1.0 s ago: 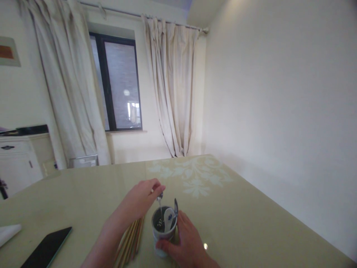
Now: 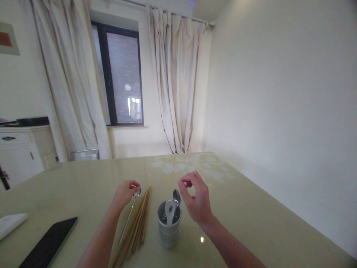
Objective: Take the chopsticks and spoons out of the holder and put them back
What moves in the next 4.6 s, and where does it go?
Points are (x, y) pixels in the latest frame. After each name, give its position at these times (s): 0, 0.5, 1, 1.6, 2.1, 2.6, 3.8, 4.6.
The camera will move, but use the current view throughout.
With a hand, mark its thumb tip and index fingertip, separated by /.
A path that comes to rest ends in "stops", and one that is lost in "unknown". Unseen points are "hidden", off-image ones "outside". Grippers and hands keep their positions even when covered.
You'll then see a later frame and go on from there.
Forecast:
metal tablespoon: (176, 204) (177, 191) (148, 172) (131, 209) (132, 210) stops
white ceramic spoon: (170, 211) (170, 211) (170, 211) (173, 211) (179, 161) (125, 199) (137, 196) (137, 196)
left hand: (138, 188)/(139, 189) (147, 177)/(148, 178) (149, 173)/(149, 178) (133, 193)/(131, 196) (170, 165)/(174, 166) (120, 200)/(122, 199) (143, 209)/(142, 198) (156, 203)/(165, 197)
right hand: (181, 180)/(180, 185) (180, 178)/(180, 182) (171, 179)/(174, 177) (176, 200)/(175, 205) (182, 165)/(180, 157) (184, 199)/(179, 196) (182, 203)/(174, 202) (179, 226)/(170, 202)

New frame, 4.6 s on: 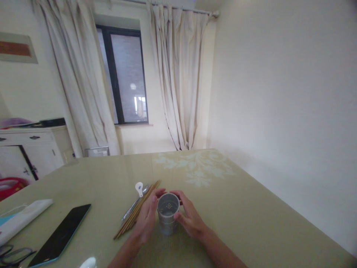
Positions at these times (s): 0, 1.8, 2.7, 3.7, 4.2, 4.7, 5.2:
gray utensil holder: (168, 214) (155, 192) (159, 195) (185, 232) (175, 228) stops
left hand: (156, 195)/(165, 191) (149, 191)/(142, 186) (165, 197)/(158, 186) (144, 200)/(144, 200) (150, 204)/(152, 203) (151, 205)/(151, 208) (161, 197)/(163, 199)
right hand: (174, 215)/(169, 195) (180, 197)/(181, 196) (193, 184)/(204, 194) (200, 246)/(177, 206) (184, 252)/(169, 211) (185, 189)/(176, 194) (180, 188)/(176, 190)

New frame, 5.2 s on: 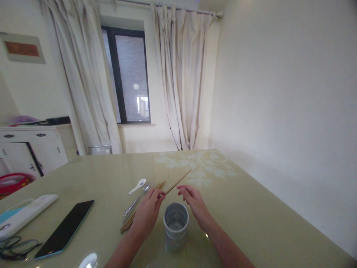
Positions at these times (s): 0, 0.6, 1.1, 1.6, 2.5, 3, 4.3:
wooden chopstick: (173, 187) (198, 183) (178, 198) (176, 199) (176, 199) (176, 199) hidden
wooden chopstick: hidden hidden hidden (175, 193) (181, 197) (180, 198) hidden
left hand: (162, 196)/(164, 197) (150, 198)/(150, 201) (150, 204)/(149, 208) (171, 201)/(169, 206) (147, 201)/(147, 204) (148, 205)/(149, 207) (150, 197)/(152, 199)
right hand: (181, 187)/(177, 189) (202, 179)/(199, 182) (178, 194)/(178, 200) (177, 193)/(175, 197) (182, 190)/(180, 198) (178, 196)/(178, 200) (212, 174)/(207, 175)

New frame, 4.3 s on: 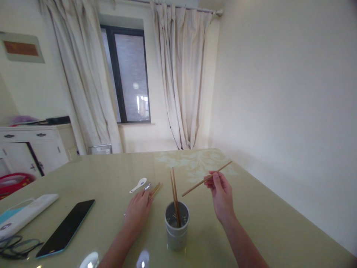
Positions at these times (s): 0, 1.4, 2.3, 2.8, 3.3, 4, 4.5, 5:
metal tablespoon: (138, 201) (138, 201) (138, 201) (138, 201) (138, 201) (138, 201) (138, 201) (144, 195)
wooden chopstick: hidden hidden hidden (179, 195) (197, 192) hidden hidden hidden
wooden chopstick: hidden hidden hidden (142, 206) (150, 195) (168, 195) (188, 187) (191, 191)
left hand: (151, 197)/(153, 198) (174, 203)/(175, 202) (146, 202)/(147, 207) (170, 201)/(172, 207) (146, 202)/(149, 205) (163, 198)/(165, 201) (164, 196)/(167, 199) unknown
right hand: (213, 173)/(208, 173) (176, 195)/(174, 200) (185, 189)/(180, 189) (182, 187)/(180, 192) (204, 180)/(198, 177) (181, 192)/(177, 195) (191, 183)/(189, 185) (193, 186)/(188, 180)

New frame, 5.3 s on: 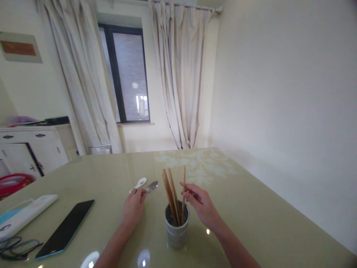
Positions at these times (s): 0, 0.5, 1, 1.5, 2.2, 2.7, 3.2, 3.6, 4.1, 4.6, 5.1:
long thin metal spoon: (135, 202) (135, 202) (135, 202) (145, 199) (163, 189) (188, 187) (203, 187) (185, 201) (188, 204) stops
metal tablespoon: (146, 191) (157, 193) (184, 190) (187, 201) (177, 197) stops
white ceramic spoon: (139, 184) (139, 184) (139, 184) (139, 184) (139, 184) (139, 184) (139, 184) (139, 184) (139, 184) (138, 186) (181, 196)
left hand: (144, 194)/(147, 194) (160, 192)/(162, 193) (168, 197)/(170, 200) (145, 200)/(145, 204) (164, 194)/(165, 193) (167, 195)/(169, 196) (164, 235)/(177, 202) (177, 235)/(182, 198) (149, 191)/(151, 186) (135, 189)/(137, 190) (167, 210)/(176, 199)
right hand: (184, 192)/(180, 184) (184, 188)/(179, 189) (188, 183)/(186, 186) (188, 188)/(186, 184) (183, 188)/(181, 190) (197, 178)/(195, 179) (216, 176)/(211, 174) (186, 191)/(184, 185) (197, 180)/(193, 180) (201, 180)/(197, 181) (183, 184)/(181, 185)

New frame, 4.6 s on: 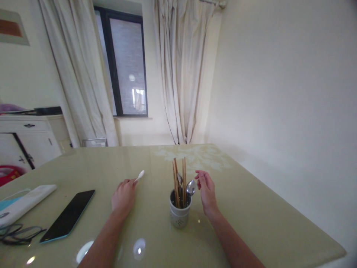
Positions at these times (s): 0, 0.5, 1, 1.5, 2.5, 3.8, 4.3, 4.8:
white ceramic spoon: (138, 177) (185, 184) (183, 202) stops
left hand: (135, 181)/(137, 182) (168, 198)/(176, 189) (167, 191)/(170, 180) (170, 201)/(173, 185) (180, 227)/(180, 193) (167, 194)/(176, 186) (169, 194)/(177, 186) (170, 198)/(177, 191)
right hand: (200, 172)/(196, 174) (185, 174)/(183, 176) (182, 179)/(178, 181) (198, 167)/(193, 176) (197, 172)/(186, 183) (190, 195)/(179, 180) (188, 194)/(181, 179) (190, 190)/(183, 175)

